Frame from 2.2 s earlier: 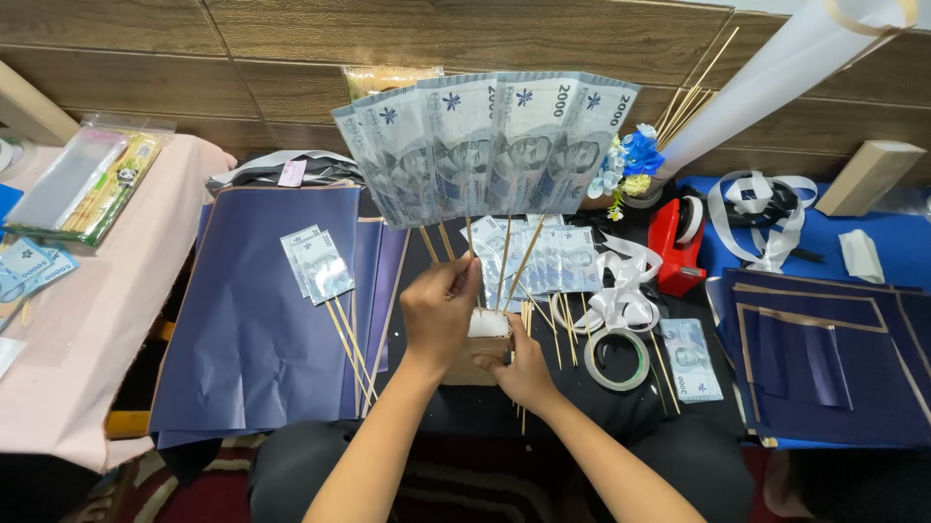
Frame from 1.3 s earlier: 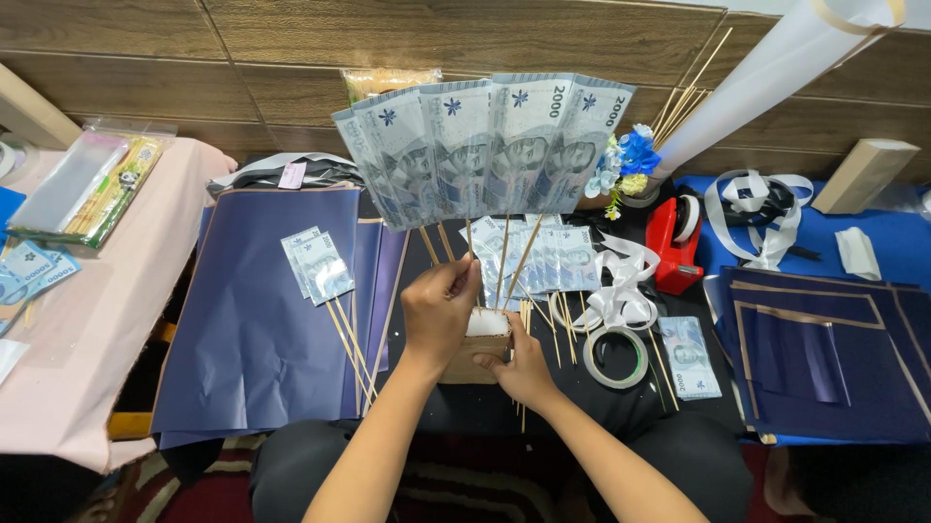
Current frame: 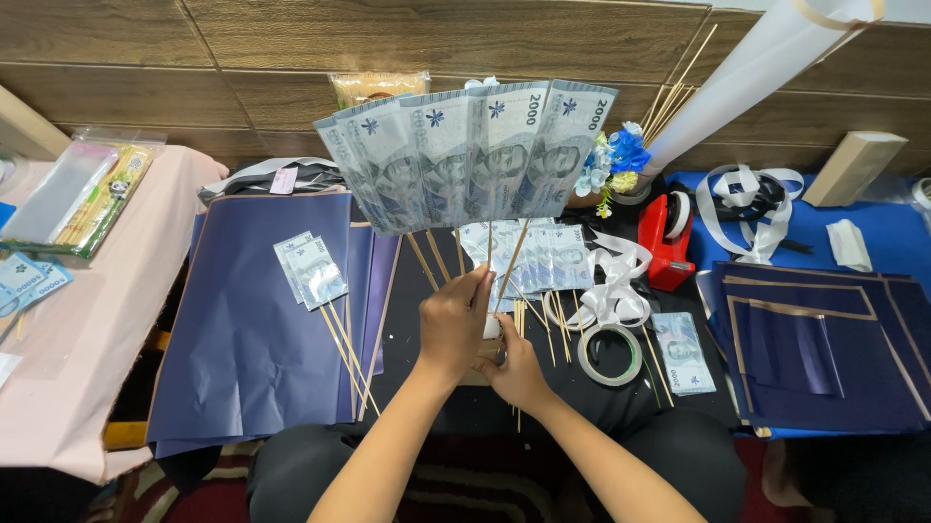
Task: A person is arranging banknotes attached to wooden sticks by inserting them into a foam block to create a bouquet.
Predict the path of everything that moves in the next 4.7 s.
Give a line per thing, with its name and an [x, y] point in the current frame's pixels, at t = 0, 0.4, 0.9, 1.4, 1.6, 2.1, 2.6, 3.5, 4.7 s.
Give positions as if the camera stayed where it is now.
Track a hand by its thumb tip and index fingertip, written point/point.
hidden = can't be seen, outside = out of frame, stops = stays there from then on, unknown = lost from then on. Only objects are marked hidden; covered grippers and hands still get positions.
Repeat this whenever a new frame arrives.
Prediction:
foam block wrapped in brown cardboard: [484, 357] [486, 357] [465, 346] [480, 337] stops
2000 banknote on a wooden stick: [319, 279] [319, 279] [319, 279] [319, 279] [319, 279] [319, 279] [319, 279] [323, 275] [259, 151]
2000 banknote on a wooden stick: [561, 160] [561, 160] [574, 153] [601, 147] [599, 144] [580, 131] [582, 134] [583, 135] [578, 146]
2000 banknote on a wooden stick: [505, 158] [510, 161] [539, 150] [564, 141] [560, 140] [538, 129] [542, 132] [541, 135] [530, 147]
2000 banknote on a wooden stick: [442, 167] [442, 167] [484, 155] [508, 146] [507, 146] [489, 131] [491, 135] [491, 137] [474, 157]
left hand: [490, 276]/[487, 271] [491, 275]/[488, 271] [401, 267]/[405, 284] [349, 329]/[331, 326] [344, 328]/[333, 328] [448, 294]/[443, 268] [463, 303]/[464, 274] [363, 320]/[345, 321] [351, 239]/[353, 230]
right hand: [467, 364]/[485, 322] [468, 361]/[486, 322] [470, 356]/[490, 316] [486, 346]/[506, 308] [485, 346]/[506, 307] [485, 344]/[516, 288] [486, 344]/[505, 282] [485, 347]/[518, 290] [478, 351]/[504, 300]

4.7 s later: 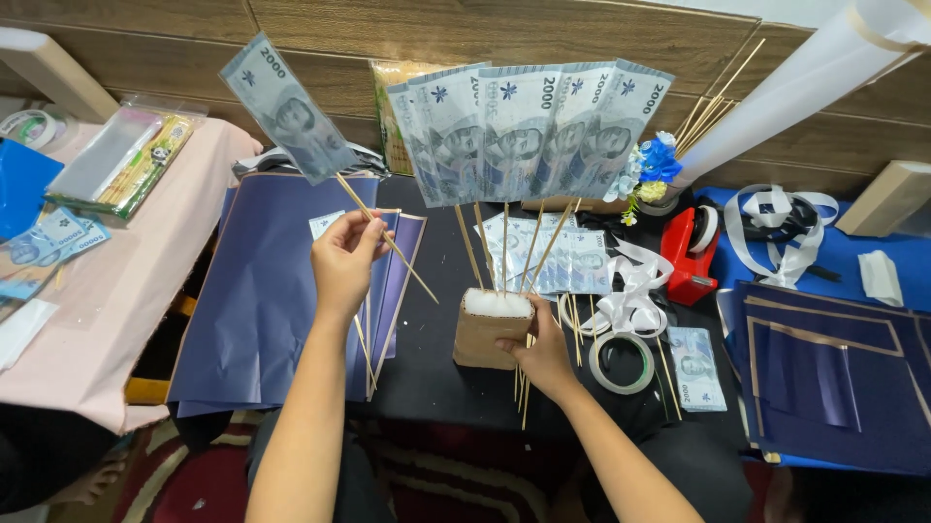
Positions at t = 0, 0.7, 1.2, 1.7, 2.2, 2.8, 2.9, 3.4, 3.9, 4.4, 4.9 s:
foam block wrapped in brown cardboard: [490, 331] [490, 332] [489, 333] [490, 332] [492, 332] [492, 332] [491, 332] [491, 332] [490, 332] [498, 330] [471, 300]
2000 banknote on a wooden stick: [301, 128] [342, 103] [362, 105] [372, 117] [384, 139] [387, 169] [386, 171] [387, 177] [388, 178] [388, 178] [271, 169]
2000 banknote on a wooden stick: [614, 139] [614, 139] [614, 139] [614, 139] [614, 139] [614, 139] [614, 139] [614, 139] [614, 139] [614, 139] [415, 56]
2000 banknote on a wooden stick: [570, 137] [570, 137] [570, 137] [570, 137] [570, 137] [570, 137] [570, 137] [570, 137] [570, 137] [570, 137] [370, 77]
2000 banknote on a wooden stick: [516, 141] [516, 141] [516, 141] [516, 141] [516, 141] [516, 141] [516, 141] [516, 141] [516, 141] [516, 141] [335, 104]
left hand: [379, 222]/[381, 214] [420, 211]/[419, 201] [431, 218]/[429, 207] [443, 228]/[440, 219] [451, 243]/[449, 234] [464, 261]/[463, 256] [465, 264]/[464, 258] [464, 266]/[466, 262] [501, 329]/[481, 296] [519, 338]/[501, 296] [448, 261]/[443, 253]
right hand: [491, 346]/[521, 298] [490, 346]/[521, 301] [490, 347]/[521, 301] [492, 346]/[524, 302] [491, 346]/[524, 302] [492, 345]/[523, 302] [492, 344]/[524, 303] [492, 345]/[524, 303] [490, 347]/[520, 302] [524, 314]/[545, 270] [487, 340]/[493, 336]

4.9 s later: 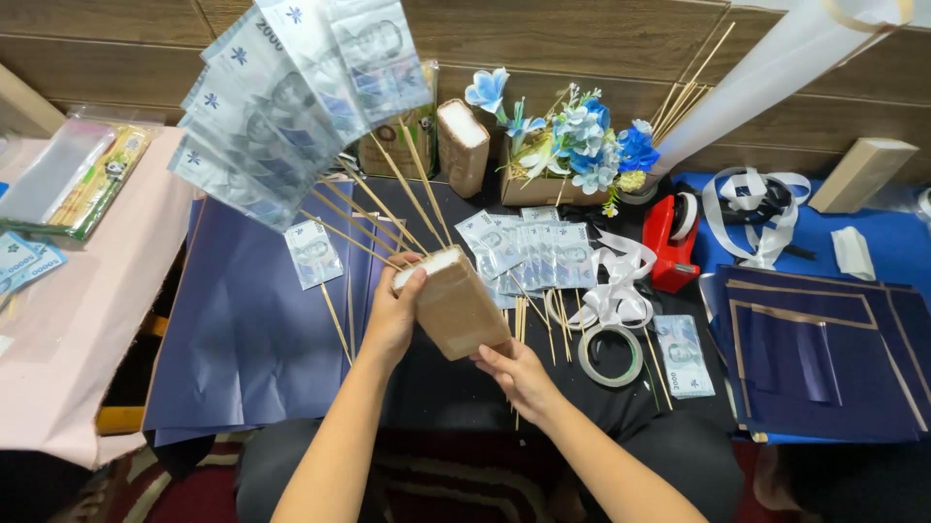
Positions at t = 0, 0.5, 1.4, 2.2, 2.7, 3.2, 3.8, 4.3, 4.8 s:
foam block wrapped in brown cardboard: [455, 304] [480, 327] [457, 313] [470, 349] stops
2000 banknote on a wooden stick: [233, 182] [282, 167] [239, 163] [391, 158] stops
2000 banknote on a wooden stick: [378, 55] [492, 62] [435, 48] [611, 162] [734, 160] [730, 163] [674, 161] [650, 171] [643, 177]
2000 banknote on a wooden stick: [332, 80] [437, 75] [383, 62] [579, 158] stops
2000 banknote on a wooden stick: [295, 110] [386, 94] [333, 86] [526, 153] stops
left hand: [428, 267]/[423, 257] [469, 300]/[457, 287] [460, 301]/[431, 271] [487, 351]/[469, 314] [487, 353]/[469, 317] [486, 355]/[469, 318] [491, 357]/[472, 320] [491, 353]/[475, 315] [488, 349]/[473, 312]
right hand: [474, 344]/[480, 338] [505, 347]/[482, 324] [499, 339]/[511, 352] [522, 275]/[523, 278] [583, 257]/[581, 258] [582, 259]/[580, 260] [551, 267]/[550, 268] [541, 276]/[542, 281] [536, 280]/[538, 290]

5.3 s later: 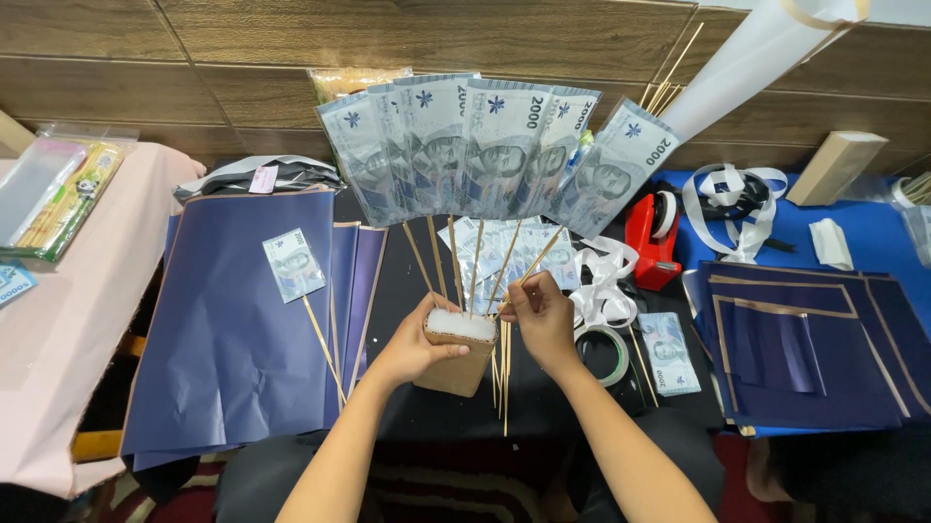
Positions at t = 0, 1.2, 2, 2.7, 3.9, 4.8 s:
foam block wrapped in brown cardboard: [455, 354] [454, 355] [453, 381] [440, 343] [456, 353] [458, 353]
2000 banknote on a wooden stick: [364, 166] [364, 166] [444, 186] hidden [620, 203] [631, 207]
2000 banknote on a wooden stick: [608, 177] [610, 179] [596, 164] [491, 130] [461, 132] [464, 133]
2000 banknote on a wooden stick: [551, 160] [551, 160] [545, 158] [558, 140] [539, 94] [573, 86]
2000 banknote on a wooden stick: [499, 158] [499, 158] [505, 158] hidden [575, 158] [581, 163]
left hand: [469, 354]/[454, 319] [468, 353]/[453, 317] [467, 337]/[466, 316] [465, 332]/[438, 299] [472, 336]/[453, 316] [472, 338]/[456, 314]
right hand: [513, 285]/[516, 294] [510, 284]/[513, 292] [493, 301]/[481, 297] [457, 284]/[458, 279] [477, 252]/[476, 254] [492, 240]/[492, 240]

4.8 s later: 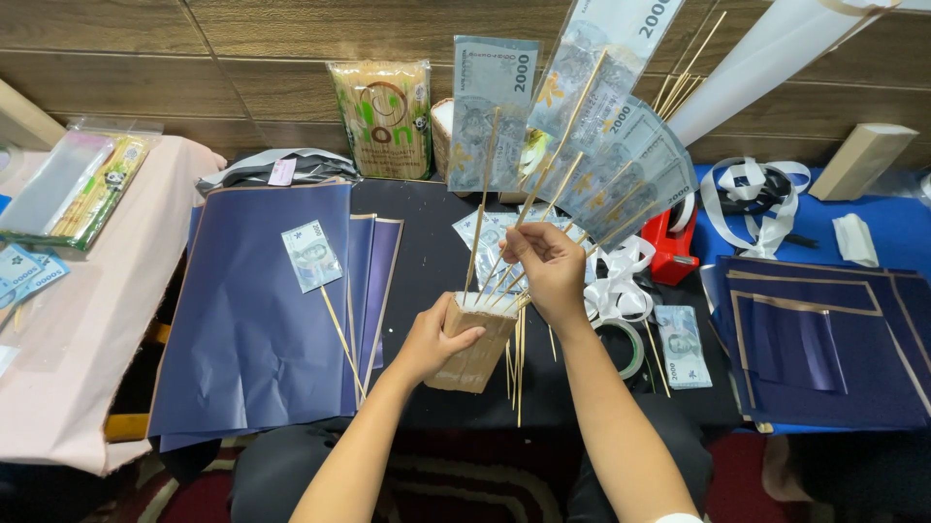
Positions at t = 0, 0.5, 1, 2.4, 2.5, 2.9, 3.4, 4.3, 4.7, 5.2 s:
2000 banknote on a wooden stick: [594, 76] [580, 70] [578, 91] [546, 123] [553, 120] [583, 94] [633, 84] [577, 112] [551, 101] [543, 123]
right hand: [508, 231]/[509, 232] [501, 237]/[501, 239] [501, 242]/[496, 242] [480, 263]/[473, 272] [482, 261]/[477, 270] [506, 242]/[496, 254] [526, 230]/[513, 243] [499, 241]/[492, 258] [489, 247]/[484, 263] [483, 263]/[477, 278]

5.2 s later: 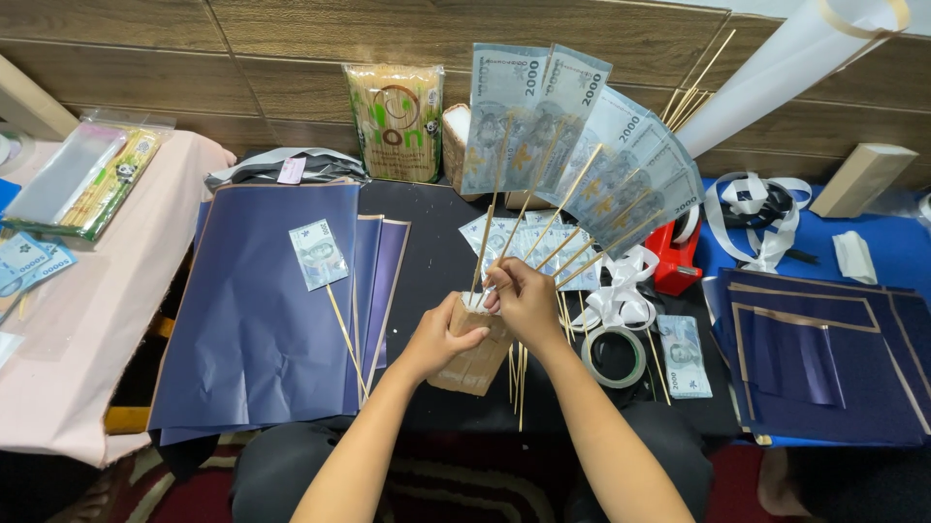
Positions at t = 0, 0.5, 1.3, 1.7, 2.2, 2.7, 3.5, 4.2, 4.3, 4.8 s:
foam block wrapped in brown cardboard: [473, 346] [473, 346] [465, 337] [466, 305] [493, 337] [474, 364] [471, 368] stops
2000 banknote on a wooden stick: [662, 206] [662, 206] [641, 178] [562, 165] [458, 147] [348, 180] [305, 202] stops
2000 banknote on a wooden stick: [503, 126] [503, 126] [477, 113] [546, 136] [639, 169] [567, 146] [537, 148] stops
2000 banknote on a wooden stick: [557, 131] [553, 134] [537, 119] [565, 132] [600, 148] [507, 138] [467, 144] stops
2000 banknote on a wooden stick: [599, 151] [599, 151] [575, 137] [569, 138] [561, 139] [455, 147] [422, 162] [403, 161] [412, 161] [395, 159]
left hand: [488, 333]/[474, 310] [487, 332]/[474, 310] [481, 320]/[463, 300] [482, 312]/[450, 286] [494, 340]/[504, 317] [469, 293]/[467, 279] [461, 287]/[451, 276] [450, 289]/[446, 277] [453, 287]/[448, 276] [447, 283]/[439, 275]
right hand: [492, 266]/[486, 281] [492, 268]/[483, 272] [489, 276]/[499, 255] [465, 345]/[484, 292] [502, 322]/[513, 292] [480, 354]/[486, 316] [471, 364]/[474, 317] [470, 367]/[471, 323] stops

